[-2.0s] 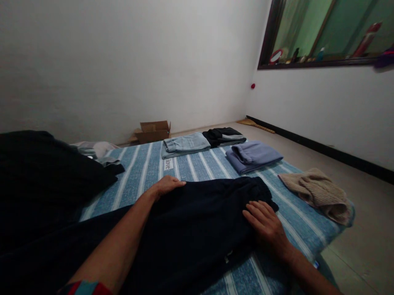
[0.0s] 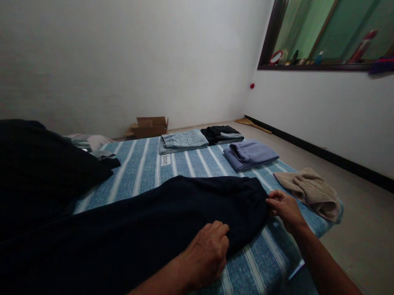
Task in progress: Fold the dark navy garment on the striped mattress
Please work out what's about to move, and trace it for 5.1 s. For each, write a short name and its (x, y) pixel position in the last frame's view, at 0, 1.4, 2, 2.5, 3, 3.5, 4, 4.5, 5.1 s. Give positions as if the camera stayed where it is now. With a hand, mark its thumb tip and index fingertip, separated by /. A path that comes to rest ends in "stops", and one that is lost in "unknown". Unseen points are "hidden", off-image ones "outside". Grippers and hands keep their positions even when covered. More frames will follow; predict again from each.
dark navy trousers: (143, 234) (143, 253) (119, 282) (114, 280) (109, 277) (107, 276) (98, 274) (91, 279) (79, 289)
left hand: (223, 254)/(228, 250) (257, 232)/(242, 198) outside unknown
right hand: (265, 199)/(270, 198) (261, 208)/(262, 198) unknown

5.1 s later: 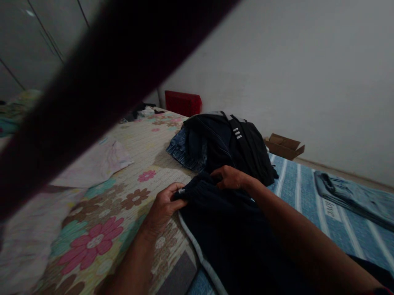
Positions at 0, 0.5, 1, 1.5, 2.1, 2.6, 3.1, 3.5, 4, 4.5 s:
dark navy trousers: (295, 270) (292, 269) (297, 278) stops
left hand: (188, 202)/(188, 191) (189, 197)/(188, 187) (192, 193)/(189, 185) (194, 192)/(189, 185) (194, 195)/(188, 186) (192, 196)/(188, 189) (192, 197)/(189, 188) (193, 196)/(188, 190) (195, 195)/(188, 190) (194, 192)/(189, 187)
right hand: (219, 186)/(209, 180) (218, 174)/(213, 173) (210, 190)/(211, 183) (214, 181)/(212, 180) (208, 190)/(206, 185) (203, 196)/(197, 184) (205, 199)/(202, 191) (207, 190)/(200, 181) (207, 181)/(206, 172) (207, 180)/(207, 170)

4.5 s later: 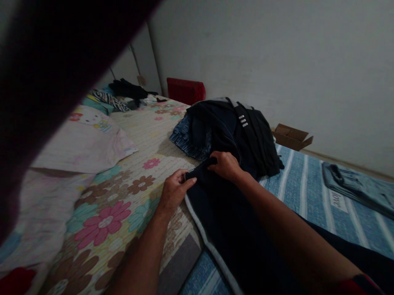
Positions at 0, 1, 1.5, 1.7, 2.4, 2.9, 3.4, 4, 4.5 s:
dark navy trousers: (299, 261) (315, 271) (321, 280) (323, 283) (329, 288) (317, 282) (318, 277) (322, 286) (321, 293)
left hand: (198, 179)/(192, 175) (195, 178)/(193, 171) (196, 176)/(196, 171) (196, 176)/(196, 170) (195, 174)/(192, 169) (196, 175)/(192, 169) (197, 174)/(191, 167) (197, 174)/(191, 166) (198, 174)/(189, 168)
right hand: (210, 168)/(210, 158) (220, 232)/(220, 237) (224, 226)/(227, 234) (223, 245)/(223, 241) (235, 259)/(232, 261) outside outside outside outside

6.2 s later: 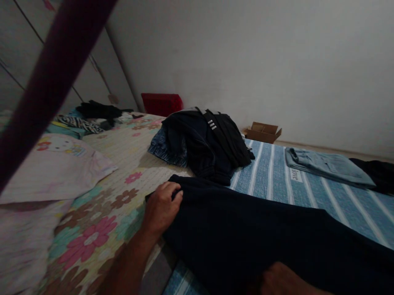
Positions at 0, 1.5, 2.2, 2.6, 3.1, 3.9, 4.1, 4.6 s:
dark navy trousers: (268, 242) (261, 234) (264, 235) (261, 234) (261, 235) (257, 232) stops
left hand: (180, 193)/(181, 190) (178, 197)/(177, 191) (184, 200)/(186, 190) (181, 195)/(179, 193) (200, 198)/(202, 191) (198, 201)/(195, 190) unknown
right hand: (248, 289)/outside (193, 179)/(198, 179) (193, 181)/(198, 179) (195, 182)/(201, 179) (206, 186)/(212, 184) (208, 178)/(215, 181) (213, 183)/(221, 184) (229, 190)/(234, 186)

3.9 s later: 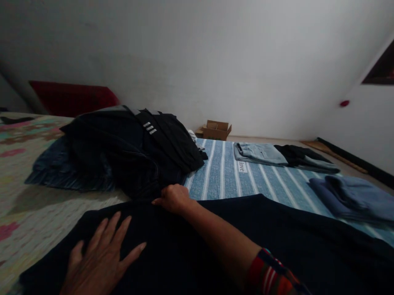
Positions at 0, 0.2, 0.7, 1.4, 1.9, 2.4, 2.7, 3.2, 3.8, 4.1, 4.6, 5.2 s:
dark navy trousers: (215, 246) (216, 245) (216, 244) (223, 247) (224, 248) (219, 243) (225, 244) (221, 240) (223, 244) (227, 243) (228, 250) (233, 241)
right hand: (152, 203)/(164, 202) (158, 207)/(172, 203) (182, 208)/(188, 200) (211, 206)/(213, 200) (231, 205)/(233, 197) (235, 195)/(235, 191) (244, 200)/(249, 196) (249, 194)/(250, 192) (263, 189)/(263, 187) (301, 263)/(299, 258) outside outside

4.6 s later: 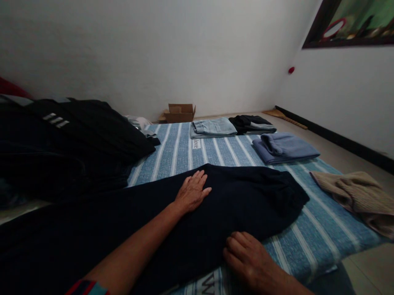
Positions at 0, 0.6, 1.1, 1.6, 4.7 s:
dark navy trousers: (166, 223) (171, 214) (174, 210) (174, 208) (164, 232)
left hand: (210, 188)/(207, 176) (208, 187)/(206, 175) (221, 192)/(218, 180) (222, 196)/(222, 182) (225, 264)/(217, 225)
right hand: (231, 259)/(222, 256) (226, 251)/(225, 254) (238, 239)/(233, 237) (238, 255)/(234, 232) unknown

